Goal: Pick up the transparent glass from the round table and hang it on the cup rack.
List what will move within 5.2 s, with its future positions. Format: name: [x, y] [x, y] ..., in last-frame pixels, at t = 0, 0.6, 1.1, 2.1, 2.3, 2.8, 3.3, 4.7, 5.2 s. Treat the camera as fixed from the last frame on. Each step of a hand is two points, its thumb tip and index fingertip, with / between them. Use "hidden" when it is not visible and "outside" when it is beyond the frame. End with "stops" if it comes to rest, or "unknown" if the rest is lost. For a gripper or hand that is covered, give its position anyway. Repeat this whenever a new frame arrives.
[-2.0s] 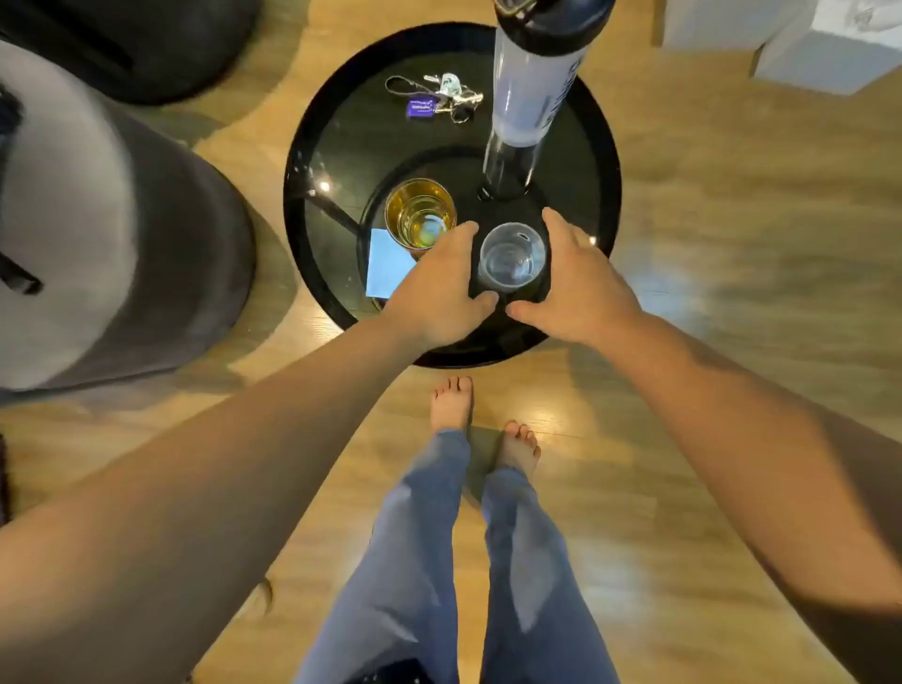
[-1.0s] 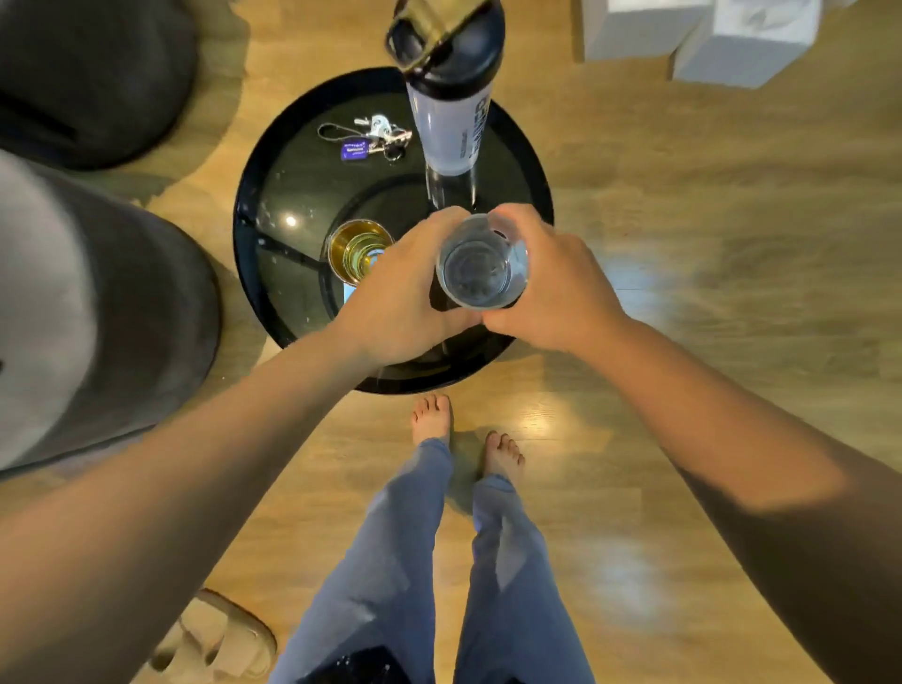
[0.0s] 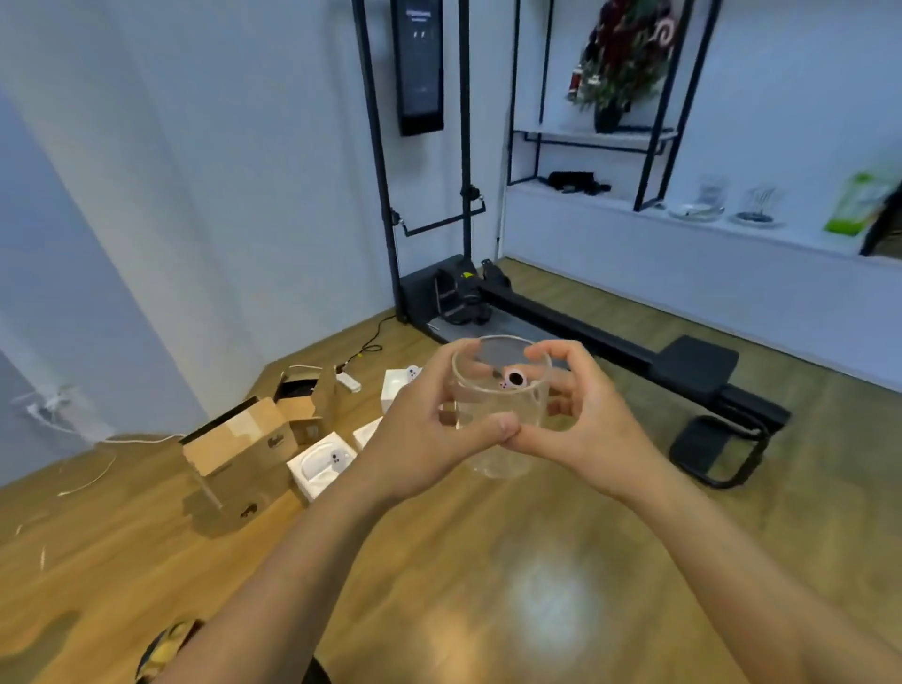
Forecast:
clear glass with cartoon eyes: [499, 403] [873, 315] outside outside outside outside [877, 150] [771, 174] [762, 189]
left hand: [512, 418]/[489, 341] [899, 303]/[845, 278] outside outside outside outside [889, 143]/[862, 149] [772, 166]/[770, 174] [759, 183]/[759, 187]
right hand: [493, 429]/[523, 355] [882, 312]/outside outside outside outside outside [886, 140]/[883, 148] [777, 171]/[773, 170] [767, 185]/[769, 184]

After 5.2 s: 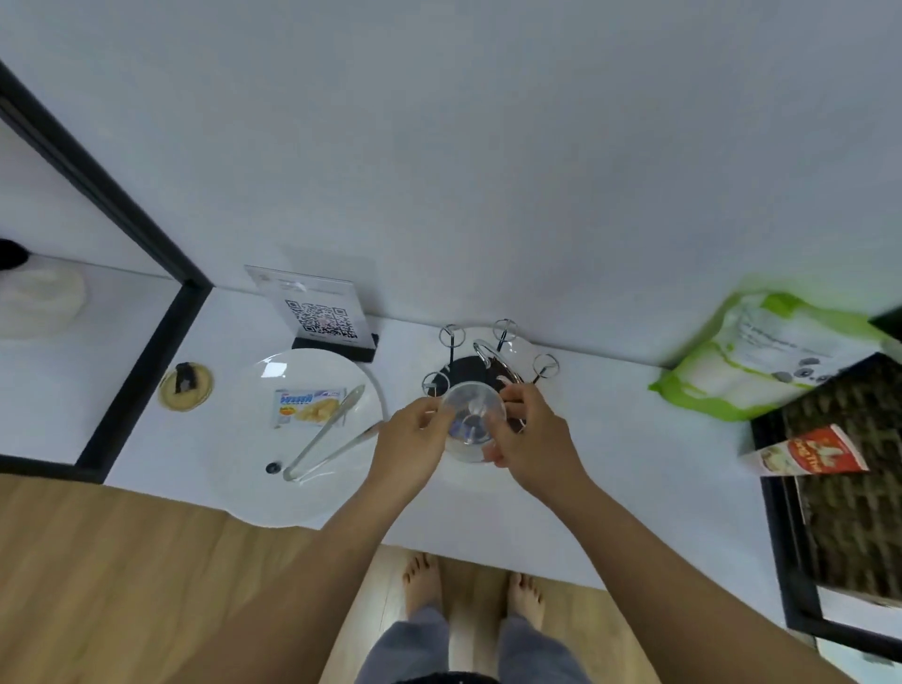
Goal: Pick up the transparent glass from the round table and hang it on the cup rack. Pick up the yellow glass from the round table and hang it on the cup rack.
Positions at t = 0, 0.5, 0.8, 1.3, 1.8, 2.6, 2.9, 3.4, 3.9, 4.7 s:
left hand: [454, 402]/[459, 417] [458, 423]/[459, 413] [462, 428]/[462, 418] [457, 428]/[456, 416] [456, 428]/[457, 418] [446, 398]/[450, 403] [499, 404]/[506, 417] outside unknown
right hand: [486, 411]/[493, 395] [496, 429]/[499, 407] [493, 436]/[501, 414] [494, 434]/[501, 411] [497, 435]/[501, 410] [514, 447]/[527, 434] [560, 434]/[554, 441] outside unknown

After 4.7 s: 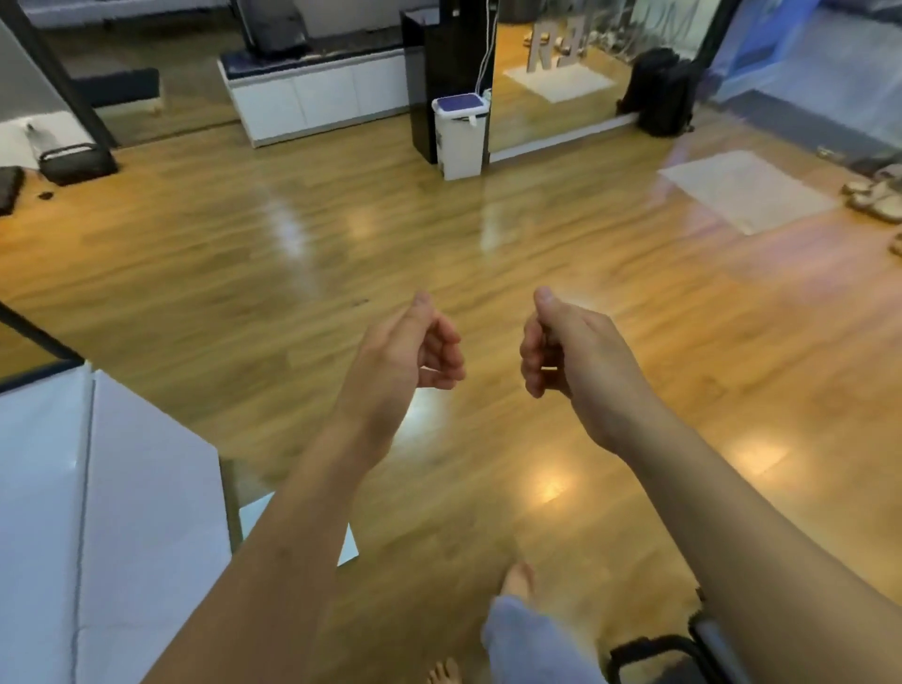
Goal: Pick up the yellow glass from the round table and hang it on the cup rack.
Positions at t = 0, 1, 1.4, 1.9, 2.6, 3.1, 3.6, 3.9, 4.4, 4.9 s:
left hand: [426, 294]/[457, 342] [676, 91]/[676, 99] [807, 48]/[791, 67] outside outside outside outside outside outside outside
right hand: [534, 290]/[526, 350] [741, 91]/[747, 110] [862, 57]/[857, 95] outside outside outside outside outside outside outside

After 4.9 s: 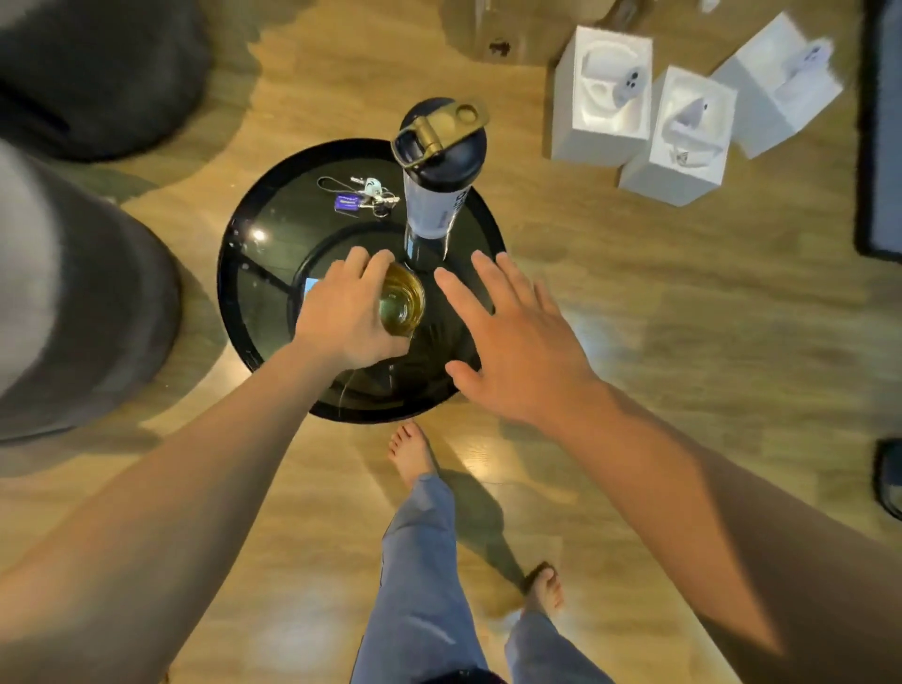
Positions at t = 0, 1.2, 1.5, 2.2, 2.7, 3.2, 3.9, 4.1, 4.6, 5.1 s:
yellow glass with brown sleeve: [393, 300] hidden outside outside outside outside outside outside outside outside

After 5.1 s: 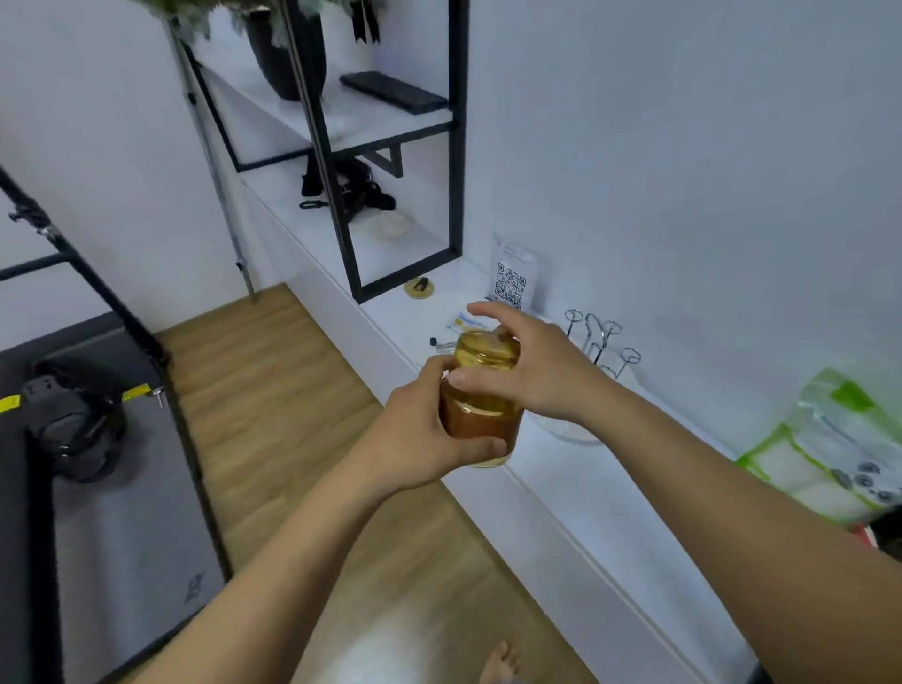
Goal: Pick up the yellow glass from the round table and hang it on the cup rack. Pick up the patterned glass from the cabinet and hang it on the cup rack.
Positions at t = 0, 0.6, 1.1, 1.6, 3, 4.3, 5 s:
yellow glass with brown sleeve: [482, 395] [582, 241] [583, 264] [576, 309] [573, 332] stops
left hand: [510, 443]/[476, 365] [599, 257]/[588, 220] [589, 286]/[592, 256] [573, 328]/[581, 304] [616, 290]/[626, 276] unknown
right hand: [448, 373]/[459, 304] [564, 239]/[587, 213] [577, 237]/[587, 256] [598, 270]/[587, 300] [630, 270]/[617, 295] unknown

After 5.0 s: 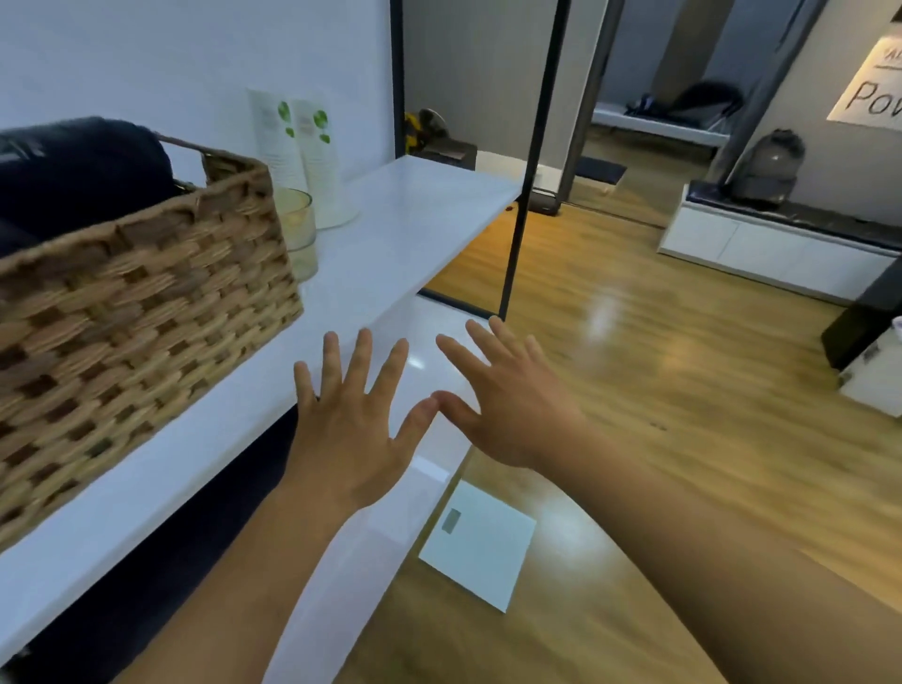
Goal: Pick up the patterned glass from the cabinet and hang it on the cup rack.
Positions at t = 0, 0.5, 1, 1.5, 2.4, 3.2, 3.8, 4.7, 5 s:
pale tinted patterned glass: [293, 236] [293, 236] [293, 236] [281, 221] [390, 198] [405, 424] hidden hidden hidden
left hand: [428, 398]/[397, 333] [398, 276]/[335, 252] [358, 237]/[252, 226] [315, 223]/[235, 228] [426, 209]/[346, 185] [455, 420]/[347, 407] unknown
right hand: [433, 387]/[439, 328] [397, 251]/[387, 208] [314, 212]/[313, 164] [281, 236]/[275, 191] [398, 211]/[374, 171] [448, 453]/[346, 335] unknown

